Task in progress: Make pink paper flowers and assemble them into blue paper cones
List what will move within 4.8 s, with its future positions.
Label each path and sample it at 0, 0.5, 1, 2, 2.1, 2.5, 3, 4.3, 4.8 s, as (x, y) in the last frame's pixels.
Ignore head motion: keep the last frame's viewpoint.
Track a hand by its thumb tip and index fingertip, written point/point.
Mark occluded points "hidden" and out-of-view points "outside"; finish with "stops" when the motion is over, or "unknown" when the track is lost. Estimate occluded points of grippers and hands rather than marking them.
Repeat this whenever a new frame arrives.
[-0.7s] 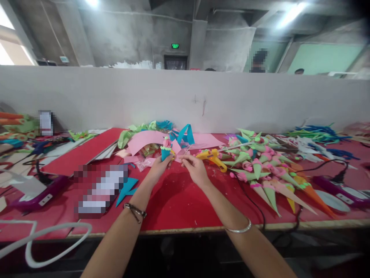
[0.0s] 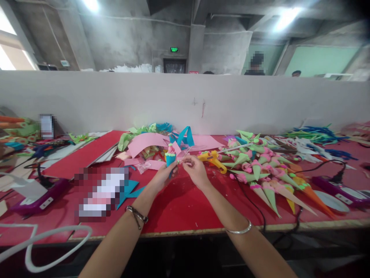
blue paper cone with pink flower: (170, 158) (172, 159) (171, 159) (157, 155) (160, 156) (166, 158) (176, 161) (180, 164) (171, 160)
left hand: (179, 161)/(175, 169) (181, 163)/(177, 169) (179, 162)/(177, 169) (172, 157)/(169, 164) (172, 157)/(170, 162) (178, 160)/(175, 167) (183, 165)/(182, 172) (190, 171)/(182, 177) (182, 162)/(177, 170)

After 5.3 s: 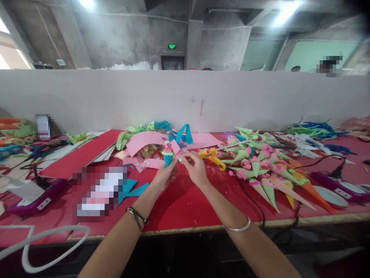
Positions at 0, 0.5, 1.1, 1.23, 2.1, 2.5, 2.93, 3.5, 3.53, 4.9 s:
blue paper cone with pink flower: (168, 157) (168, 157) (163, 155) (158, 154) (163, 156) (163, 156) (170, 158) (171, 158) (171, 158) (175, 162)
left hand: (180, 159)/(174, 166) (179, 159)/(175, 165) (172, 156)/(171, 163) (170, 154)/(169, 161) (172, 155)/(174, 162) (174, 156)/(175, 163) (179, 160)/(178, 168) (181, 161)/(180, 167) (181, 161)/(180, 167) (183, 173)/(178, 180)

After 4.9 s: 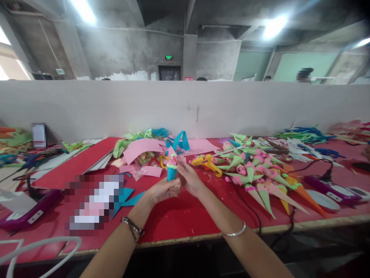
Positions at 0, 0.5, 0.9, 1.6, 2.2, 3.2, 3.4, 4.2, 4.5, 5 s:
blue paper cone with pink flower: (172, 169) (172, 167) (173, 169) (164, 164) (144, 170) (162, 165) (163, 165) (162, 166) (165, 163) (162, 162)
left hand: (179, 180)/(174, 188) (182, 177)/(177, 182) (183, 178)/(175, 184) (174, 166)/(172, 175) (141, 175)/(137, 178) (172, 165)/(171, 176) (173, 166)/(172, 176) (172, 167)/(171, 177) (174, 168)/(170, 178) (171, 166)/(171, 172)
right hand: (176, 167)/(174, 160) (175, 167)/(175, 159) (174, 170)/(172, 162) (174, 171)/(171, 169) (178, 171)/(173, 170) (173, 172)/(169, 171) (175, 171)/(171, 170) (174, 171)/(171, 171) (176, 169)/(173, 169) (181, 165)/(174, 162)

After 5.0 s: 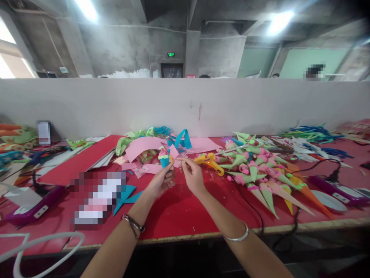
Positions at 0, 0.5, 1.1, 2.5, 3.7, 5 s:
blue paper cone with pink flower: (164, 160) (165, 163) (168, 164) (172, 165) (174, 166) (165, 166)
left hand: (173, 164)/(173, 170) (173, 165)/(170, 173) (173, 167)/(170, 178) (180, 170)/(175, 177) (182, 176)/(174, 180) (169, 160)/(172, 173)

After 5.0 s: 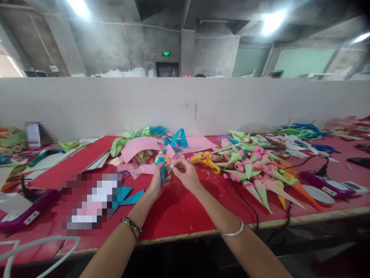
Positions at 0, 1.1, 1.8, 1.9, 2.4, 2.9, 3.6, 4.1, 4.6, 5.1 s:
blue paper cone with pink flower: (161, 166) (164, 161) (164, 161) (164, 161) (165, 161) (168, 164) (169, 163) (172, 167) stops
left hand: (165, 160)/(169, 173) (173, 167)/(172, 171) (174, 166)/(171, 172) (174, 165)/(171, 172) (174, 165)/(173, 169) (176, 168)/(175, 172) (177, 169)/(176, 173) (181, 172)/(176, 180) (182, 175)/(176, 179) (177, 175)/(177, 175)
right hand: (174, 168)/(174, 167) (175, 169)/(168, 166) (174, 168)/(171, 168) (174, 167)/(171, 167) (180, 163)/(173, 161) (178, 164)/(175, 163) (178, 163)/(174, 160) (174, 166)/(173, 165) (173, 166)/(172, 159) (169, 173)/(171, 157)

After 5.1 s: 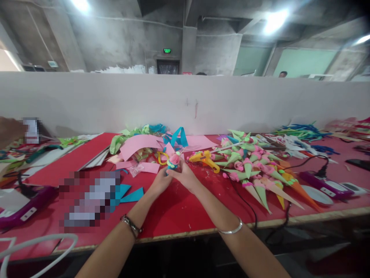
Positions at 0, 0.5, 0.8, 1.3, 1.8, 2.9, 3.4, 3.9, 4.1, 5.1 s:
blue paper cone with pink flower: (172, 164) (150, 166) (138, 168) (162, 156) (161, 157) (160, 160) (162, 161) (164, 161) (165, 162) (169, 165)
right hand: (167, 171)/(170, 155) (165, 174)/(168, 157) (166, 172)/(167, 158) (172, 165)/(170, 158) (175, 164)/(171, 165) (177, 161)/(178, 162) (179, 159)/(178, 160) (179, 160)/(178, 158) (176, 162)/(176, 162) (172, 166)/(171, 165)

